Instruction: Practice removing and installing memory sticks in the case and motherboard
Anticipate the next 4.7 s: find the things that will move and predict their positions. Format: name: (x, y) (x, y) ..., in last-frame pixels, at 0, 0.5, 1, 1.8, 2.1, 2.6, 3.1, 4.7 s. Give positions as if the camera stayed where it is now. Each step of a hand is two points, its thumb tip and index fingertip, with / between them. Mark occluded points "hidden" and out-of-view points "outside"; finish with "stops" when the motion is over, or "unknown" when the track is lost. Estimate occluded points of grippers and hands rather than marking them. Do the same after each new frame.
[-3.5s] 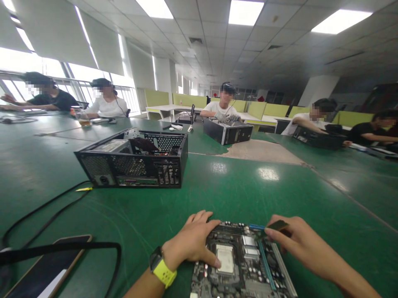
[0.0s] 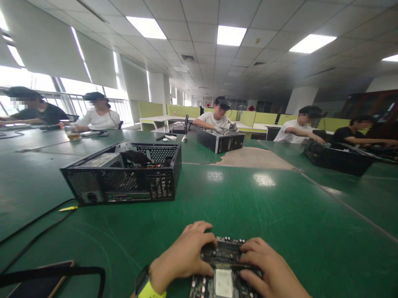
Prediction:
loose motherboard: (235, 277) (235, 277) (235, 277) (235, 277) (235, 282) (269, 239) hidden (333, 199)
open black computer case: (126, 172) (126, 172) (126, 172) (126, 172) (126, 172) (126, 172) (130, 170) (239, 239)
green memory stick: (231, 266) (230, 245) (231, 235) (226, 241) (218, 243) (252, 214) hidden (314, 187)
red graphics card: (135, 157) (135, 157) (135, 157) (135, 157) (135, 157) (135, 157) (135, 157) (230, 207)
left hand: (216, 280)/(218, 249) (211, 246)/(212, 247) (213, 234)/(212, 237) (212, 239)/(212, 240) (213, 246)/(215, 241) (193, 212)/(195, 211) (172, 172)/(165, 163) (232, 216)/(234, 205)
right hand: (244, 274)/(239, 269) (250, 251)/(244, 254) (253, 239)/(250, 243) (246, 247)/(242, 249) (230, 278)/(225, 239) (260, 267)/(251, 231) unknown

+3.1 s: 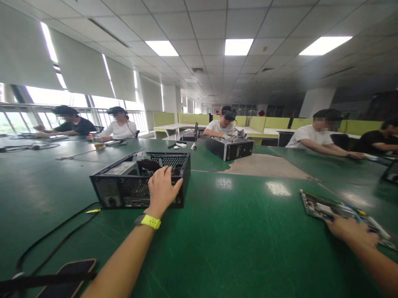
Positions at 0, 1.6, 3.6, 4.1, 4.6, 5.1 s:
open black computer case: (144, 179) (242, 251) stops
green memory stick: hidden hidden hidden hidden (246, 217) (259, 214)
red graphics card: (149, 166) (235, 218) (232, 221) (256, 267) (244, 284) (244, 284)
silver metal drive bracket: (141, 155) (141, 155) (141, 155) (141, 155) (201, 176) (223, 184)
left hand: (181, 181)/(174, 172) (238, 228)/(239, 216) (229, 215)/(232, 208) (272, 250)/(255, 246) (248, 192)/(239, 186) (222, 184)/(221, 180)

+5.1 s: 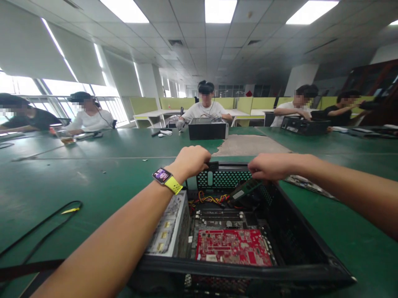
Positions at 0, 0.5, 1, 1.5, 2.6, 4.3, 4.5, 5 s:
green memory stick: (244, 190) (269, 183) (253, 174) (243, 181) (237, 184) (243, 181) (245, 177) (244, 167)
silver metal drive bracket: (210, 166) (276, 219) (268, 237) (273, 240) (273, 245) stops
thin metal clip: hidden hidden hidden hidden hidden hidden (167, 142) (256, 210)
left hand: (206, 166)/(206, 163) (272, 252)/(265, 250) (264, 243)/(256, 222) (252, 232)/(261, 228) (176, 168)/(174, 168) (173, 169)/(171, 171) (164, 147)/(162, 149) (243, 205)/(241, 205)
right hand: (256, 176)/(258, 180) (270, 173)/(274, 178) (261, 155)/(266, 162) (242, 167)/(243, 169) (237, 168)/(241, 171) (244, 163)/(249, 166) (248, 158)/(253, 162) (244, 155)/(248, 159)

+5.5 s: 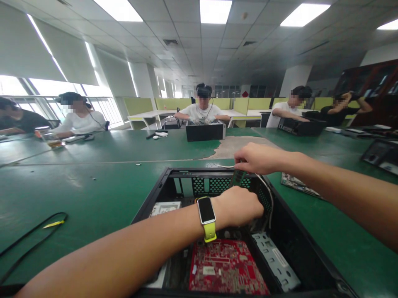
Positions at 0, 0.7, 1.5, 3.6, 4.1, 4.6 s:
loose motherboard: (302, 185) (302, 185) (302, 185) (302, 185) (310, 183) (260, 205)
green memory stick: hidden hidden hidden (287, 176) (297, 172) (248, 189)
green memory stick: (237, 178) (236, 188) (211, 219) hidden hidden hidden
left hand: (253, 217)/(251, 217) (258, 260)/(261, 244) (204, 219)/(205, 221) unknown
right hand: (237, 166)/(240, 169) (235, 171)/(238, 173) (222, 205)/(226, 208) (167, 182)/(171, 169) (307, 186)/(313, 189) (265, 228)/(265, 217)

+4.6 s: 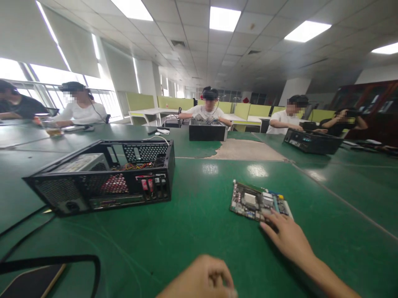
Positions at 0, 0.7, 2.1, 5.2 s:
loose motherboard: (260, 204) (227, 246) (225, 249) (304, 192)
green memory stick: (250, 187) (210, 215) (206, 213) hidden
right hand: (264, 225)/(263, 216) (219, 215)/(218, 211) (213, 230)/(212, 217) (223, 208)/(221, 206)

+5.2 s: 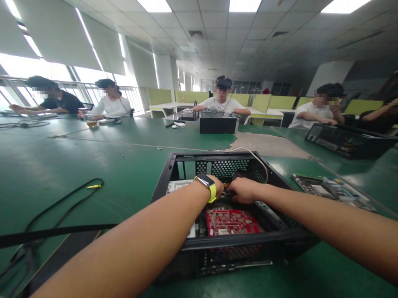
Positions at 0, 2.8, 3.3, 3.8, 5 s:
loose motherboard: (333, 192) hidden (277, 206) (218, 224) (222, 236)
green memory stick: hidden hidden (252, 188) (212, 195) (214, 203)

